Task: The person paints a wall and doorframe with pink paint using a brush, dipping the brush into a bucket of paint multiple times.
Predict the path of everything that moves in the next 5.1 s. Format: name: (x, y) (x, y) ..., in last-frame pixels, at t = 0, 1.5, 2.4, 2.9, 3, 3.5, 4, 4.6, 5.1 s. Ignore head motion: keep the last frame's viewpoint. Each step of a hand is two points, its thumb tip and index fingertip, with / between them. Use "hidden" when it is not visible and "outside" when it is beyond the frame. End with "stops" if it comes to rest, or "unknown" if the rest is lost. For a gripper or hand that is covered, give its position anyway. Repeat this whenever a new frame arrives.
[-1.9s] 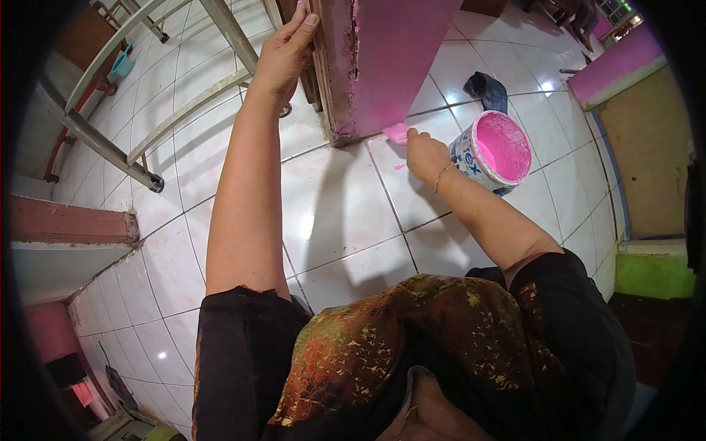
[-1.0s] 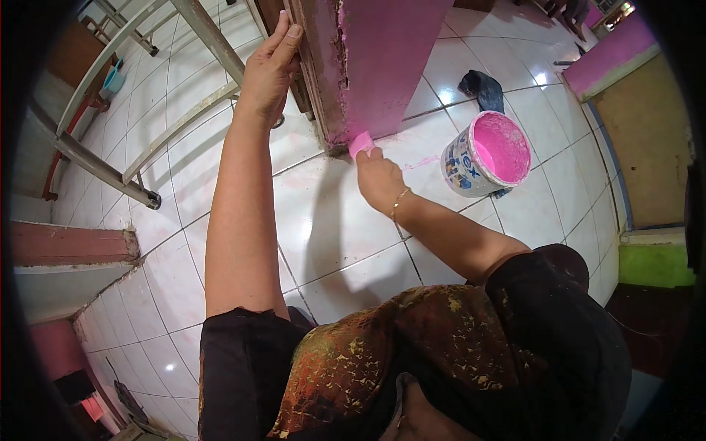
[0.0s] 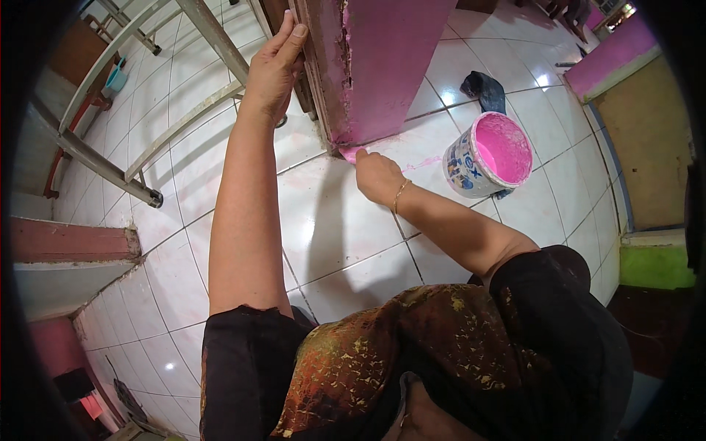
pink paint-covered paintbrush: (354, 155) (402, 55) (395, 90) hidden outside outside outside hidden (500, 153)
right hand: (364, 168)/(366, 162) (416, 56)/(417, 53) (418, 103)/(409, 94) unknown

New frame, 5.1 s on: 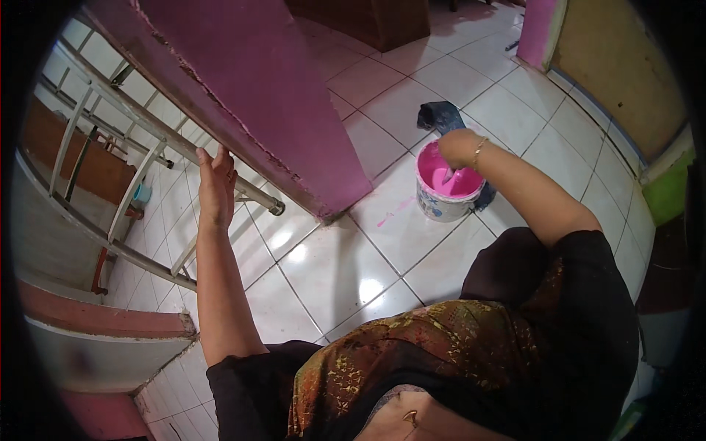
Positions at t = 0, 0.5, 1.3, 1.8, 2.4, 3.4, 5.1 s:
pink paint-covered paintbrush: (450, 174) (443, 184) (461, 165) (475, 168) (482, 172) (481, 168) (364, 209)
left hand: (198, 150)/(223, 145) (192, 153)/(226, 140) (212, 142)/(234, 139) (223, 140)/(236, 135) (222, 137)/(234, 132) (217, 137)/(229, 132) (243, 141)/(236, 122)
right hand: (459, 165)/(457, 156) (452, 187)/(448, 179) (476, 163)/(474, 159) (493, 164)/(495, 162) (495, 170)/(501, 167) (501, 168)/(504, 173) (376, 214)/(383, 206)

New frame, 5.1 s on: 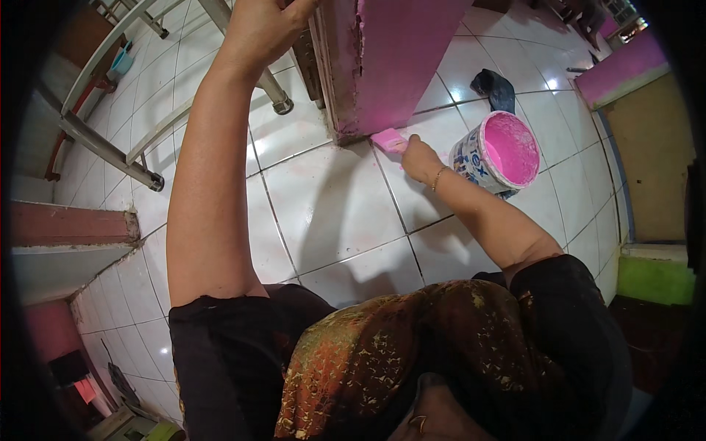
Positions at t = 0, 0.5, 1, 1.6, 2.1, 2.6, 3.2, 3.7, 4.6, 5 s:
pink paint-covered paintbrush: (395, 142) (385, 135) (375, 135) (363, 141) (421, 123) (385, 131) (387, 128) (413, 118) (432, 125) (453, 65)
right hand: (408, 154)/(415, 148) (393, 141)/(400, 140) (383, 139)/(391, 140) (380, 144)/(382, 143) (429, 123)/(431, 123) (392, 133)/(402, 130) (408, 127)/(407, 126) (434, 115)/(435, 115) (455, 120)/(454, 121) (479, 74)/(481, 77)

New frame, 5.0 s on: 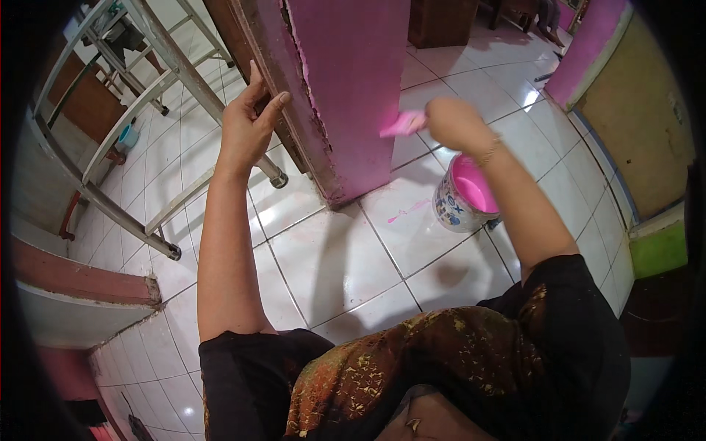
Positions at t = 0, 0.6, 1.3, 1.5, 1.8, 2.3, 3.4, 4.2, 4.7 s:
pink paint-covered paintbrush: (410, 122) (458, 48) (400, 163) (419, 84) (416, 67) (398, 163) (403, 116) (398, 186) hidden
right hand: (433, 124)/(436, 126) (456, 95)/(465, 67) (416, 173)/(406, 166) (444, 109)/(432, 99) (438, 110)/(428, 78) (419, 178)/(408, 164) (431, 131)/(419, 126) (411, 197)/(405, 186) (453, 5)/outside

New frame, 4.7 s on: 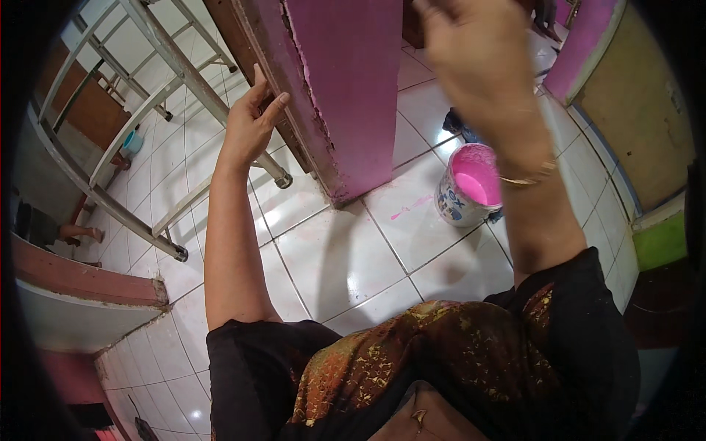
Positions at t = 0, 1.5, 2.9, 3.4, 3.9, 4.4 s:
pink paint-covered paintbrush: hidden (369, 159) hidden (400, 177) hidden (384, 160)
left hand: (288, 93)/(279, 72) (275, 81)/(279, 73) (266, 76)/(293, 88) (273, 80)/(290, 84) (273, 78)/(289, 80) (280, 82)/(297, 81)
right hand: (436, 5)/outside (387, 172)/(383, 165) outside (414, 190)/(410, 181) outside (402, 161)/(393, 154)

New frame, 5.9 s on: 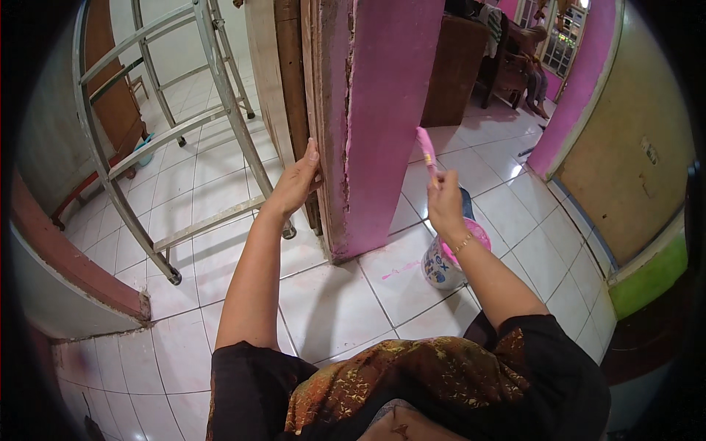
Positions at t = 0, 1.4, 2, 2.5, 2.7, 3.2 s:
pink paint-covered paintbrush: (428, 154) (433, 106) (387, 199) (387, 256) (385, 252) (390, 244)
left hand: (314, 145)/(327, 157) (315, 142)/(328, 156) (315, 147)/(327, 159) (319, 145)/(332, 158) (319, 149)/(320, 152) (301, 163)/(313, 164)
right hand: (433, 180)/(438, 172) (433, 138)/(439, 134) (399, 203)/(400, 199) (401, 255)/(400, 251) (395, 258)/(398, 256) (396, 248)/(400, 243)

